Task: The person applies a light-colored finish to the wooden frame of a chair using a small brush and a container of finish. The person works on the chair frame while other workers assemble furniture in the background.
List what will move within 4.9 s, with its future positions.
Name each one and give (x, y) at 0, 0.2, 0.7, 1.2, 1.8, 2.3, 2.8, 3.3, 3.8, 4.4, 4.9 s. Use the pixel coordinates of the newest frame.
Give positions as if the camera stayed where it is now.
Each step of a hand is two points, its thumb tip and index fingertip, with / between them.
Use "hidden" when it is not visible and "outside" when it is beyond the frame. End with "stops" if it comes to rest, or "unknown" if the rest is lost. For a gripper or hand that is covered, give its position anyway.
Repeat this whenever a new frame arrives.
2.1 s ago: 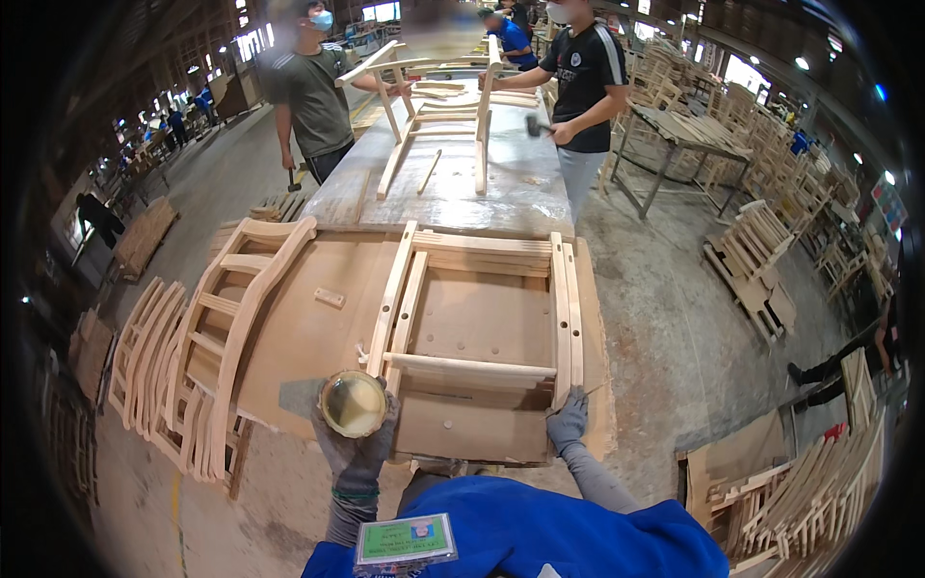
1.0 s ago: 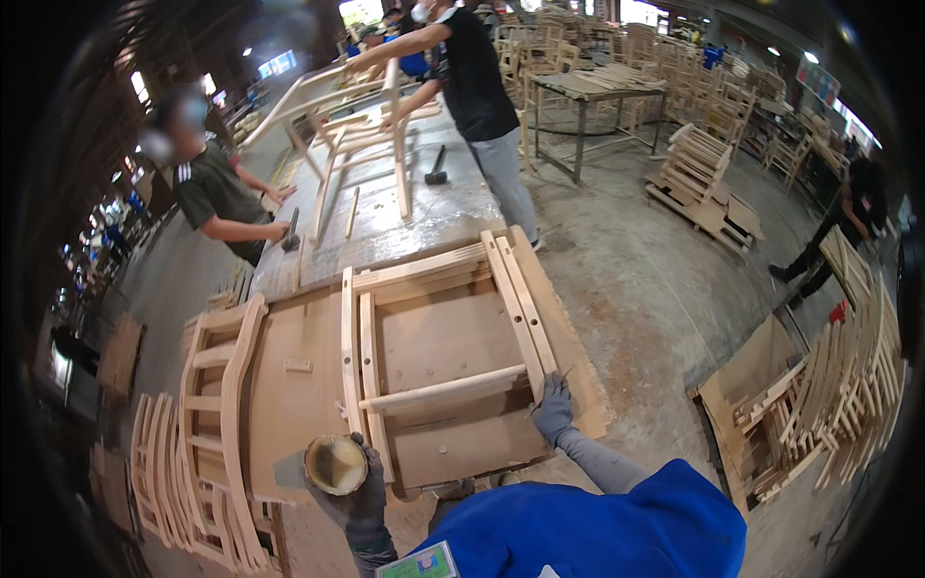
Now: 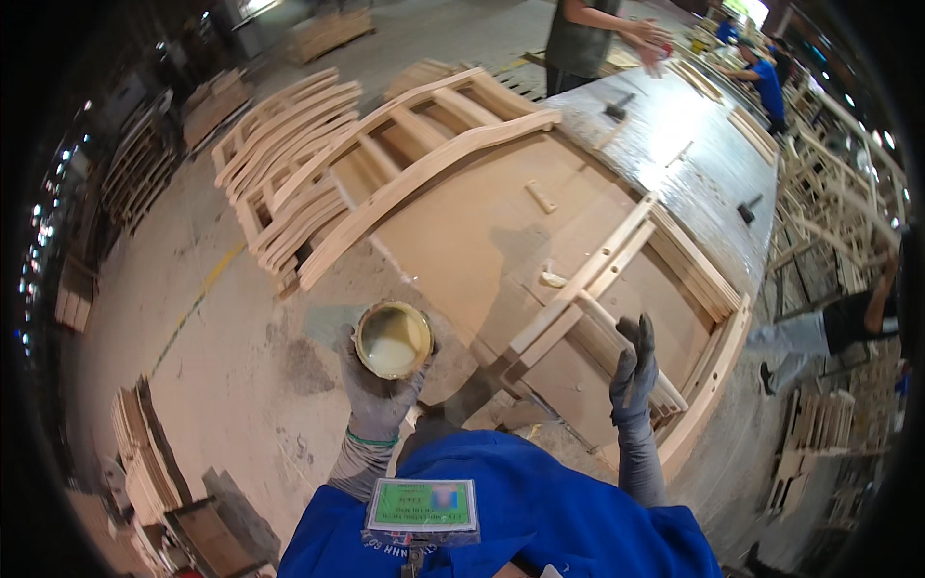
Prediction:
small round glue cup with flat metal base: (390, 340) (328, 327) (249, 306) (237, 276) (261, 243) (270, 256) (273, 257) (271, 225) (283, 174) (278, 173) (271, 195)
thin wooden brush: (585, 345) (533, 297) (275, 286) (266, 284) (330, 191) (383, 177) (373, 190) (374, 186) (305, 151) (297, 169) (331, 127)
left hand: (346, 338)/(388, 315) (290, 332)/(317, 306) (265, 319)/(230, 291) (256, 290)/(210, 285) (281, 247)/(239, 243) (277, 258)/(251, 258) (262, 255)/(256, 262) (287, 231)/(251, 222) (266, 174)/(284, 172) (254, 190)/(267, 173) (282, 197)/(259, 193)
right hand: (627, 346)/(637, 319) (522, 287)/(513, 271) (263, 297)/(258, 281) (268, 301)/(265, 282) (337, 187)/(339, 182) (376, 184)/(379, 183) (365, 196)/(373, 193) (366, 191)/(373, 190) (299, 161)/(305, 151) (290, 177)/(295, 173) (331, 123)/(332, 124)

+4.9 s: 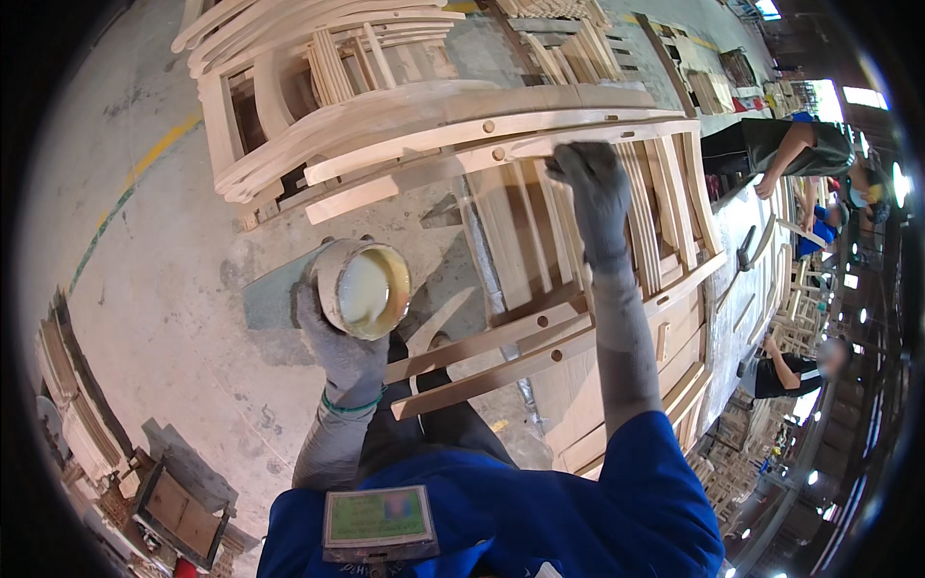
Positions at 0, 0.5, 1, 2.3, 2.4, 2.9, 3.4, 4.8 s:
small round glue cup with flat metal base: (360, 288) (351, 291) (354, 287) (628, 268) (623, 259) (621, 238) (525, 227) (607, 231)
thin wooden brush: (564, 162) (533, 116) (534, 114) (666, 371) (667, 384) (682, 331) (680, 141) (704, 264)
left hand: (393, 303)/(319, 270) (376, 305)/(311, 273) (349, 299)/(316, 263) (604, 267)/(598, 217) (595, 264)/(585, 212) (622, 260)/(596, 225) (542, 245)/(499, 210) (586, 223)/(585, 190)
right hand: (568, 153)/(566, 153) (514, 125)/(522, 121) (512, 120)/(519, 124) (649, 387)/(655, 374) (662, 410)/(665, 398) (678, 346)/(679, 325) (680, 135)/(673, 133) (712, 268)/(712, 252)

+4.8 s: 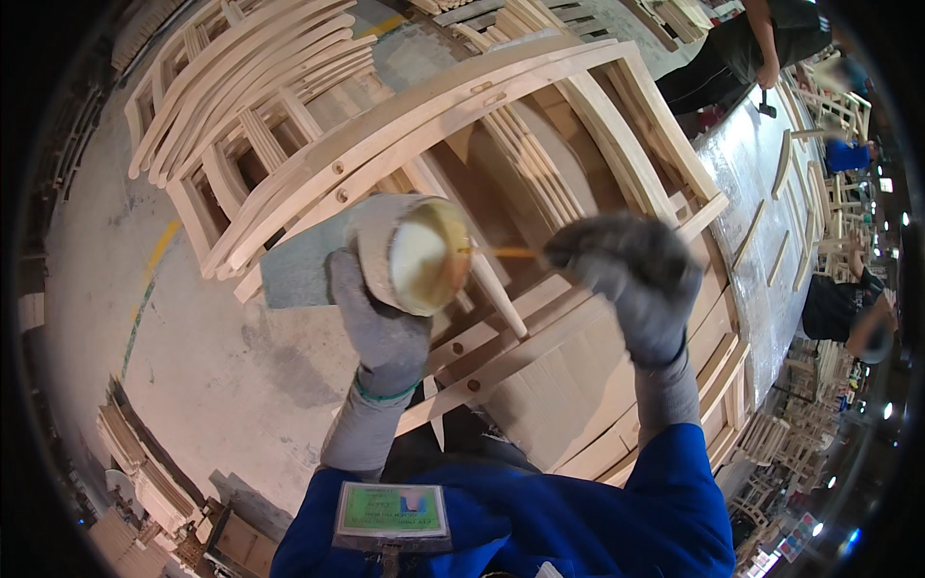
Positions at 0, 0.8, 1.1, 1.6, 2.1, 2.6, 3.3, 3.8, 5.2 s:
small round glue cup with flat metal base: (409, 253) (619, 344) (577, 315) (492, 312) (478, 315) (491, 314) (611, 409) (535, 453) (659, 364)
thin wooden brush: (564, 256) (662, 438) (686, 331) (650, 249) (643, 247) (621, 254) (692, 472) (644, 537) (627, 382)
left hand: (342, 266)/(371, 215) (546, 348)/(551, 279) (567, 326)/(521, 287) (503, 326)/(432, 287) (487, 326)/(422, 302) (491, 328)/(436, 300) (548, 373)/(587, 340) (487, 404)/(529, 393) (552, 384)/(563, 349)
right hand: (578, 259)/(581, 228) (649, 452)/(665, 437) (705, 344)/(703, 330) (633, 258)/(639, 259) (629, 259)/(636, 255) (611, 272)/(617, 267) (659, 465)/(686, 460) (631, 532)/(641, 538) (602, 406)/(623, 385)

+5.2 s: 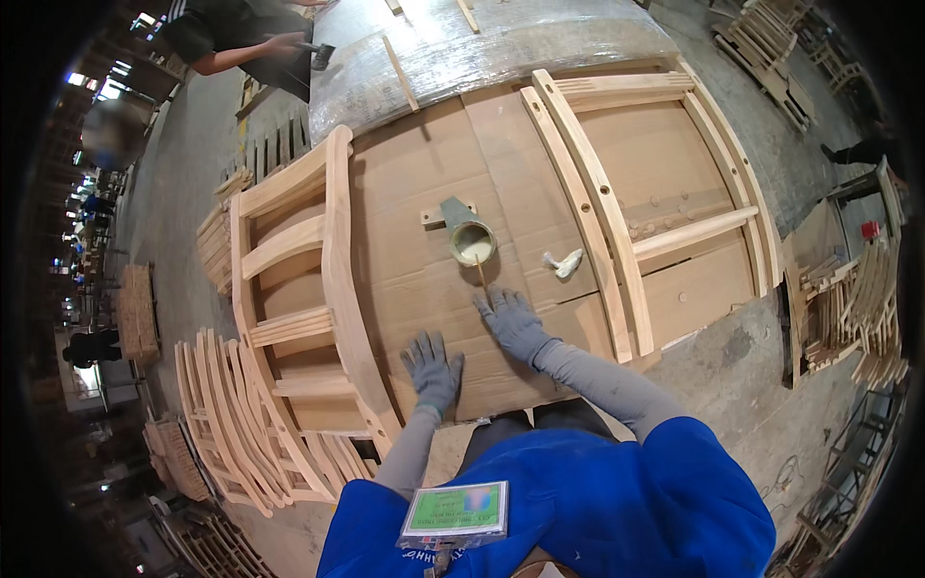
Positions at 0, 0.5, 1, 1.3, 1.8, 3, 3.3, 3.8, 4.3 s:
left hand: (460, 355)/(436, 331) (466, 381)/(440, 349) (479, 382)/(465, 350) (542, 413)/(546, 386) (647, 429)/(653, 421) (818, 407)/(814, 402) (828, 386)/(823, 377) (875, 322)/(881, 305) (903, 279)/(893, 271)
right hand: (499, 321)/(483, 292) (534, 396)/(533, 370) (617, 458)/(624, 447) (647, 500)/(652, 495) (667, 513)/(664, 514) (764, 486)/(761, 487) (795, 482)/(793, 483) (862, 428)/(856, 425) unknown

